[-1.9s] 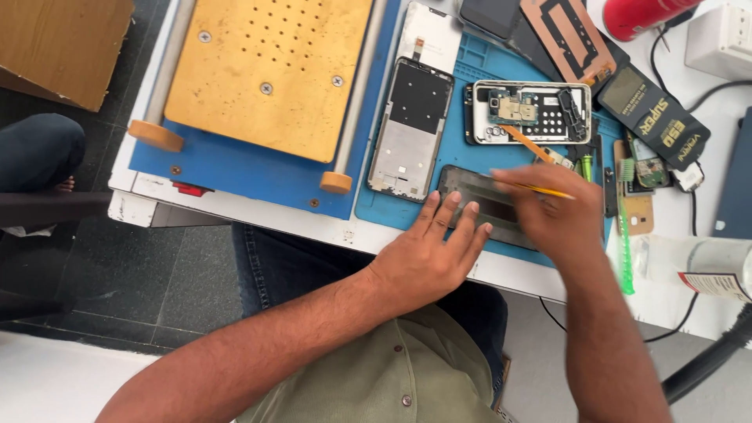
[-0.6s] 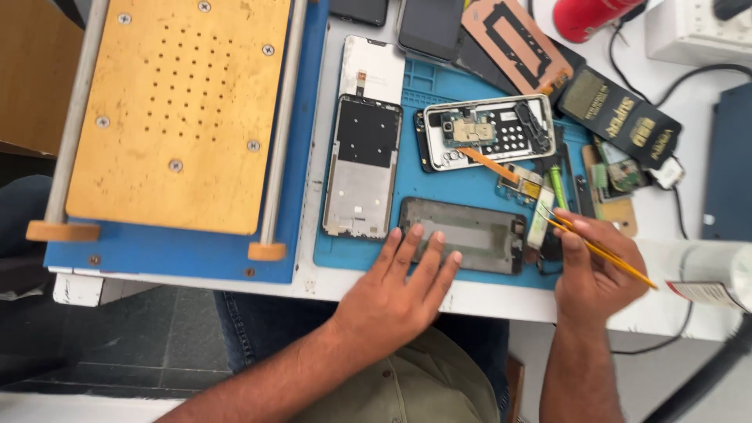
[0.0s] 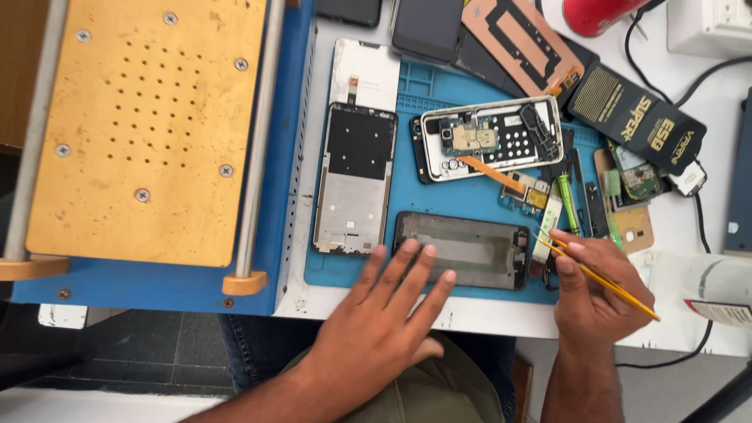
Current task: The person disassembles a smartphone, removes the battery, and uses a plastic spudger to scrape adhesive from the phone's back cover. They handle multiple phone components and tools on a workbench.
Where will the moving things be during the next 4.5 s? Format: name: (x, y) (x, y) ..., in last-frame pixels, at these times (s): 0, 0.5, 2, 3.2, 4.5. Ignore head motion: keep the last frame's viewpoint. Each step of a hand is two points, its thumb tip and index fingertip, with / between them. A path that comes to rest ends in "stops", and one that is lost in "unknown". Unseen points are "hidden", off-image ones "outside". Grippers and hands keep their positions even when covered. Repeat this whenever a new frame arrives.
yellow tweezers: (599, 277) (574, 284) (554, 283) (462, 258) (461, 257)
left hand: (437, 354)/(444, 275) (430, 240)/(437, 217) (407, 295)/(382, 232) (410, 288)/(387, 236) (403, 283)/(392, 247)
right hand: (562, 254)/(574, 247) (532, 262)/(545, 249) (511, 270)/(520, 258) (427, 259)/(429, 251) (427, 257)/(431, 250)

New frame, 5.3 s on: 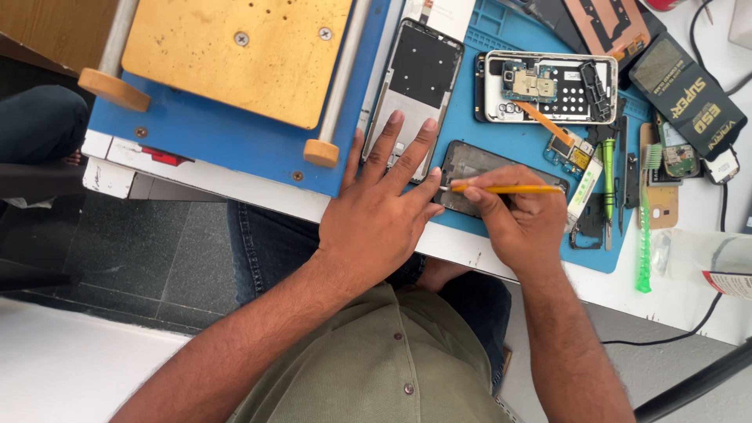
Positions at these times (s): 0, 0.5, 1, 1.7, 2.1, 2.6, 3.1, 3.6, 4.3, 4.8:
yellow tweezers: (503, 189) (499, 182) (489, 176) (508, 176) (508, 176) (502, 184) (498, 188) (498, 194) stops
left hand: (440, 212)/(436, 179) (408, 203)/(434, 178) (418, 204)/(432, 178) (423, 208)/(430, 179) stops
right hand: (468, 190)/(472, 186) (464, 190)/(466, 187) (464, 193)/(466, 193) (472, 188)/(473, 186) (474, 188)/(476, 188) (467, 196)/(469, 194) (464, 197)/(463, 196) (463, 203)/(460, 200) stops

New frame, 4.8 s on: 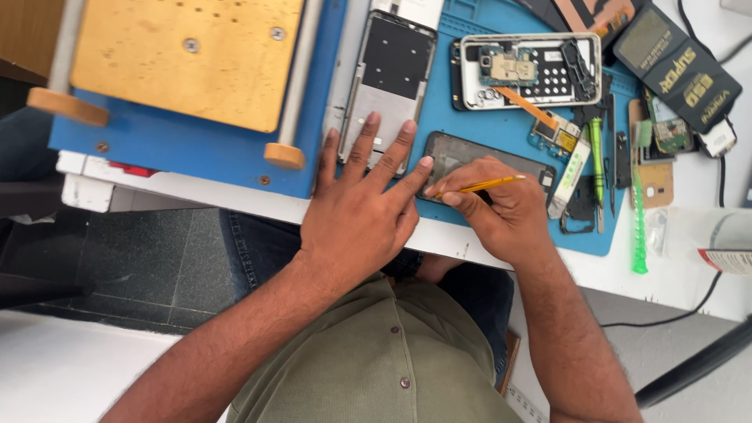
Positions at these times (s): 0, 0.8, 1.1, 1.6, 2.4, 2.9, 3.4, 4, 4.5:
yellow tweezers: (478, 186) (477, 184) (489, 178) (480, 181) (487, 171) (482, 174) (480, 171) (551, 172) (561, 215)
left hand: (412, 202)/(426, 169) (410, 202)/(424, 168) (407, 198)/(423, 160) (407, 197)/(418, 159) (409, 197)/(419, 160) (409, 197)/(420, 159) (409, 197)/(419, 159) (406, 197)/(416, 157) (415, 202)/(410, 200)
right hand: (442, 195)/(442, 191) (443, 193)/(440, 188) (455, 184)/(453, 181) (448, 185)/(447, 182) (451, 184)/(451, 182) (448, 182)/(449, 178) (444, 183)/(445, 181) (515, 176)/(513, 174) (530, 211)/(534, 202)

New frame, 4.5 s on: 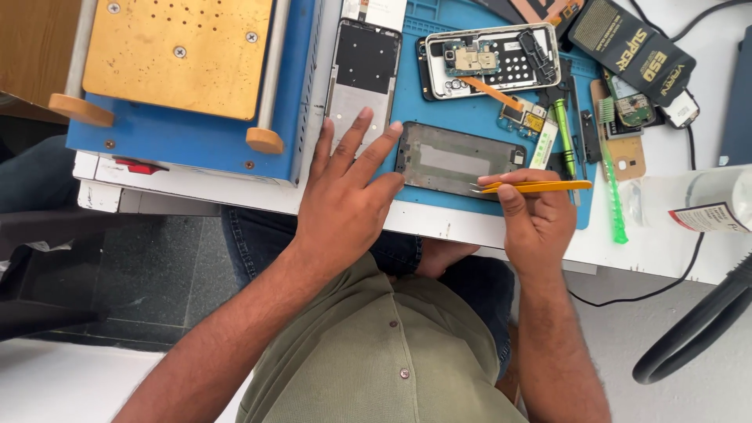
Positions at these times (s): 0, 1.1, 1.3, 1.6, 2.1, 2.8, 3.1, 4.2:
dark grey phone frame panel: (461, 162) (461, 162) (461, 162) (463, 170) (463, 171) (431, 160) (432, 167) (430, 169)
yellow tweezers: (532, 187) (539, 200) (570, 204) (598, 211) (620, 204) (601, 204) (583, 217) (503, 252)
left hand: (397, 187)/(392, 186) (425, 195)/(414, 149) (441, 174)/(439, 118) (451, 184)/(452, 143) (451, 160)/(453, 157) (428, 164)/(442, 135) (441, 182)/(446, 141) (434, 173)/(441, 142)
right hand: (503, 186)/(507, 178) (511, 197)/(514, 186) (541, 198)/(545, 186) (579, 205)/(581, 191) (619, 200)/(613, 187) (587, 200)/(586, 191) (558, 203)/(573, 187) (475, 218)/(484, 220)

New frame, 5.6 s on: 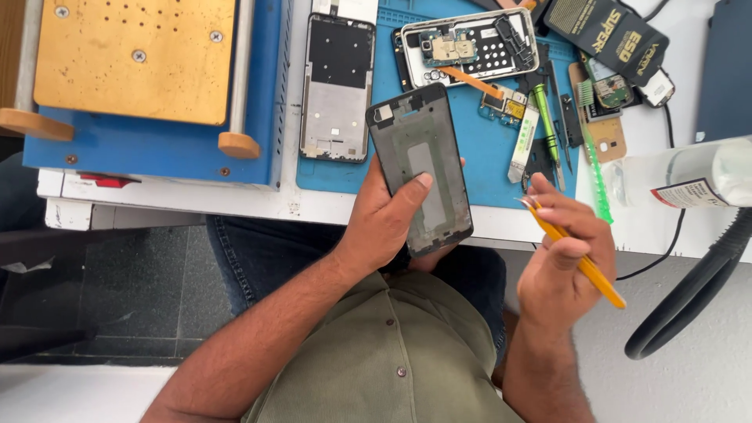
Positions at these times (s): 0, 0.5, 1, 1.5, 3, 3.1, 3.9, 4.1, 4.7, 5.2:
dark grey phone frame panel: (419, 169) (421, 170) (424, 173) (431, 177) (433, 178) (430, 177) (402, 186) (338, 305) (284, 304) (277, 307)
yellow tweezers: (576, 253) (511, 222) (522, 216) (504, 214) (522, 215) (522, 212) (584, 284) (548, 295) (565, 285) (587, 183)
left hand: (426, 178)/(429, 146) (428, 181)/(429, 150) (427, 180)/(423, 143) (435, 189)/(432, 153) (435, 184)/(430, 144) (432, 182)/(432, 143) (399, 197)/(398, 159) (334, 304)/(360, 262) (268, 321)/(314, 311) (270, 323)/(304, 310)
right hand: (560, 242)/(537, 217) (461, 198)/(472, 185) (488, 190)/(482, 189) (471, 201)/(472, 194) (483, 195)/(490, 189) (484, 194)/(490, 189) (552, 274)/(551, 256) (538, 291)/(533, 277) (553, 282)/(551, 269) (572, 207)/(569, 164)

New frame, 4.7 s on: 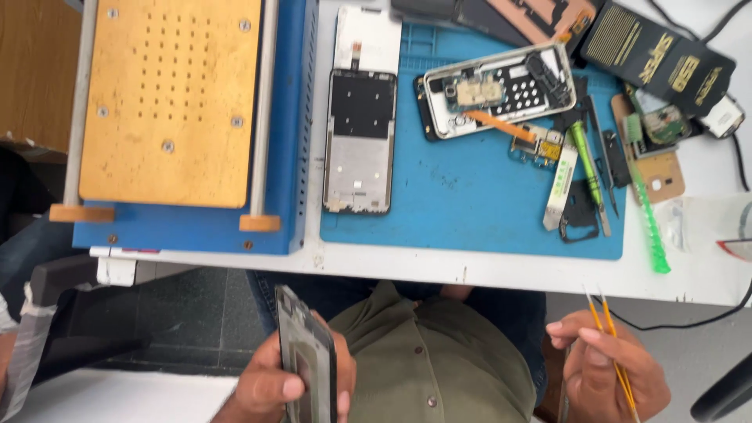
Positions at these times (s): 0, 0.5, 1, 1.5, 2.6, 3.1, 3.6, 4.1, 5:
dark grey phone frame panel: (309, 364) (304, 358) (292, 365) (287, 371) (313, 374) stops
yellow tweezers: (615, 355) (639, 236) (632, 187) stops
green toothbrush: (644, 195) (644, 195) (645, 170) (639, 181) (498, 272) (552, 229) (511, 248) (536, 249) (548, 241)
left hand: (293, 383)/(339, 370) (298, 376)/(332, 359) (288, 381)/(320, 354) (284, 387)/(316, 354) (306, 377)/(334, 344) (305, 377)/(333, 346) (303, 378)/(333, 347) (302, 374)/(331, 343) (300, 375)/(330, 342)
right hand: (601, 344)/(599, 328) (622, 255)/(618, 210) (656, 177)/(649, 138) (654, 202)/(660, 187) (526, 297)/(514, 273) (556, 258)/(547, 246) (554, 262)/(531, 243) (573, 275)/(545, 251) (580, 263)/(556, 250)

